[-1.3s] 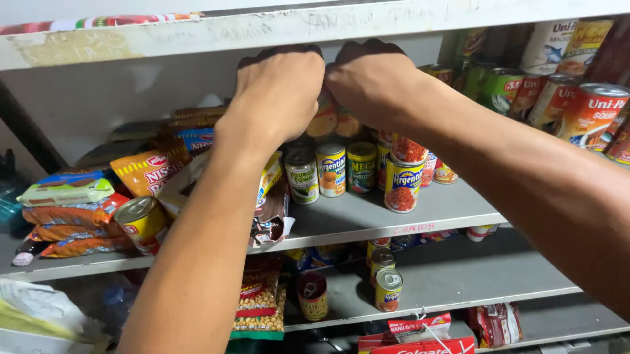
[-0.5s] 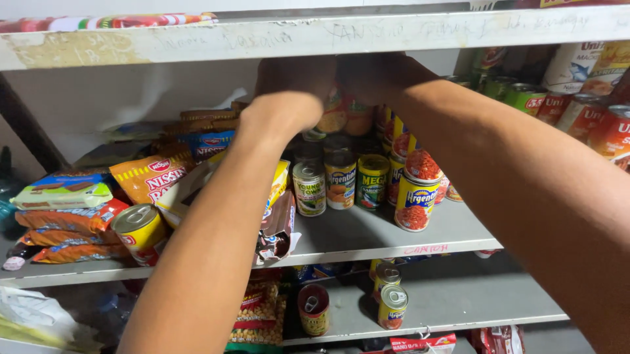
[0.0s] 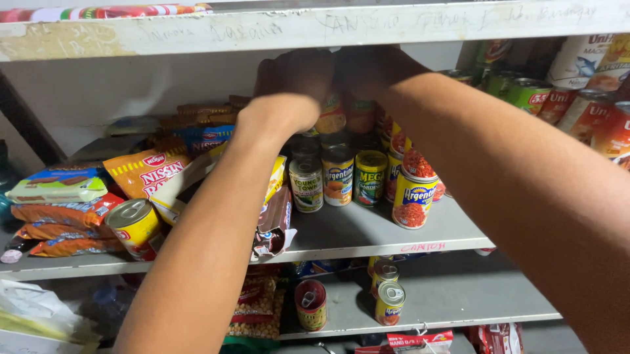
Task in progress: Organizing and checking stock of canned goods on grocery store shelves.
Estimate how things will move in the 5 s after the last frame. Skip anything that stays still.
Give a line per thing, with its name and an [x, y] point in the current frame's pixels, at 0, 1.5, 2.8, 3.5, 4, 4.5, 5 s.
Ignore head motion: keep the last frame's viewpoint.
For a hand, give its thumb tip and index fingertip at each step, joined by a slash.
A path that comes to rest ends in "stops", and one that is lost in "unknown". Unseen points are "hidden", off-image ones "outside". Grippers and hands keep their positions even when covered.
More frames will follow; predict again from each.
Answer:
small can with red-orange label: [360, 111] [373, 123] [374, 126] hidden hidden hidden hidden
left hand: [316, 93]/[317, 78] [363, 95]/[366, 79] [363, 114]/[366, 84] [294, 104]/[276, 121] [304, 68]/[304, 66] [292, 111]/[289, 104] [286, 120]/[287, 89]
right hand: [341, 92]/[341, 77] [388, 93]/[394, 81] [378, 95]/[398, 84] [373, 136]/[355, 109] [322, 64]/[307, 72] [314, 108]/[334, 88] [303, 123]/[329, 82]

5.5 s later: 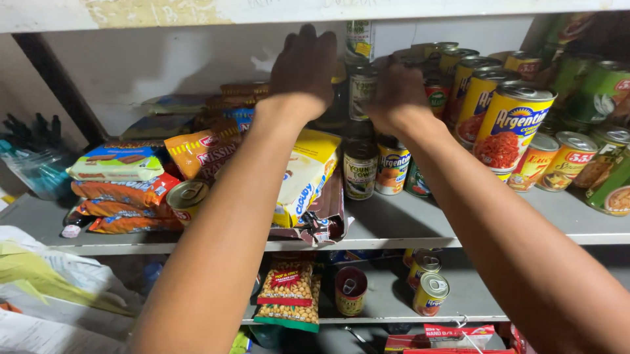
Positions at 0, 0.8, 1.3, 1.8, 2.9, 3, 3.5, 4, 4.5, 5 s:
left hand: [321, 78]/[328, 49] [497, 95]/[464, 125] outside outside unknown
right hand: [371, 102]/[383, 97] [483, 136]/[490, 145] outside outside unknown

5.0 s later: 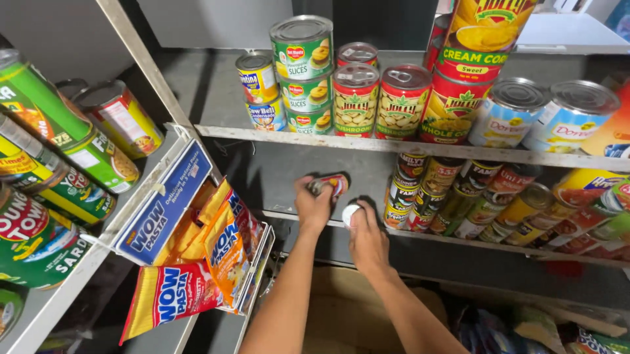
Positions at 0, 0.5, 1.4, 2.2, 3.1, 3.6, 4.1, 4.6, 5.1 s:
red Family's sardines can: [331, 185] [283, 222] outside hidden outside outside hidden hidden hidden
green Young's Town sardines can: [352, 215] [369, 201] [255, 288] outside outside outside outside outside hidden
left hand: [327, 185]/[312, 178] [244, 205]/[276, 200] outside unknown
right hand: [354, 224]/[356, 209] [388, 188]/[361, 187] [255, 307]/[190, 324] unknown

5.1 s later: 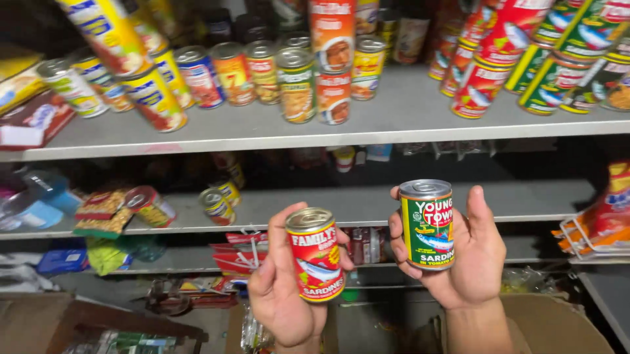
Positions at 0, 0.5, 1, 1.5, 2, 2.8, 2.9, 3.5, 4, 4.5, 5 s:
red Family's sardines can: [316, 255] [267, 280] [354, 252] [448, 232] [470, 206] [494, 200] [507, 187] [561, 135] outside outside outside
green Young's Town sardines can: [427, 224] [349, 245] [439, 236] [527, 194] [491, 197] [488, 204] stops
left hand: [265, 254]/[304, 206] [211, 291]/[254, 231] [378, 258]/[360, 210] [489, 231]/[457, 195] [469, 184]/[488, 172] [480, 172]/[524, 160] [483, 159]/[525, 142] [549, 85]/[572, 96] outside outside outside
right hand: [481, 187]/[397, 192] [338, 252]/[330, 222] [427, 251]/[435, 212] [528, 207]/[530, 177] [486, 210]/[489, 185] [511, 214]/[526, 183] [553, 199]/[542, 188] outside/[591, 92] outside outside outside

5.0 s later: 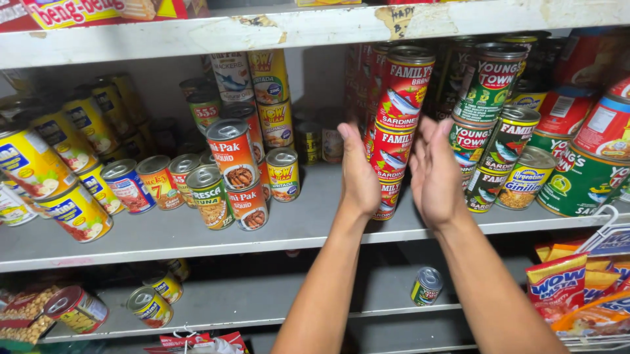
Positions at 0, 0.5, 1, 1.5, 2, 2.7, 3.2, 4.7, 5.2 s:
left hand: [338, 125]/[367, 96] [346, 146]/[380, 133] [350, 143]/[374, 138] [345, 164]/[334, 150] outside/[469, 257] outside/[336, 298] outside unknown
right hand: [445, 121]/[403, 111] [423, 142]/[378, 132] [419, 142]/[374, 134] [438, 166]/[408, 157] [533, 300]/[471, 224] outside/[378, 318] outside unknown

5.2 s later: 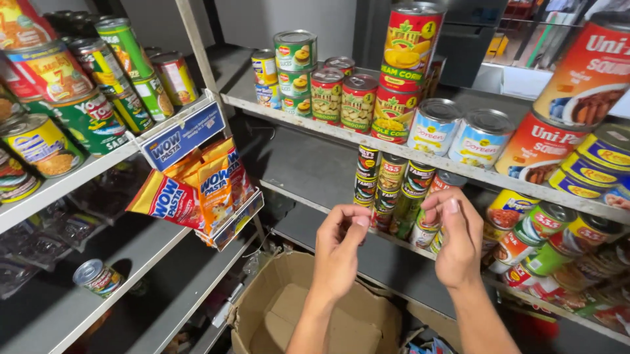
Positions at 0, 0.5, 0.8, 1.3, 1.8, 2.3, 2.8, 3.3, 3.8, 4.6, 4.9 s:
Jolly mushrooms can: outside outside outside outside outside outside hidden outside [131, 300] [395, 196] [372, 153]
left hand: [366, 220]/[371, 216] [136, 285]/[154, 283] outside outside unknown
right hand: [453, 202]/[428, 207] [202, 240]/[204, 242] outside outside unknown

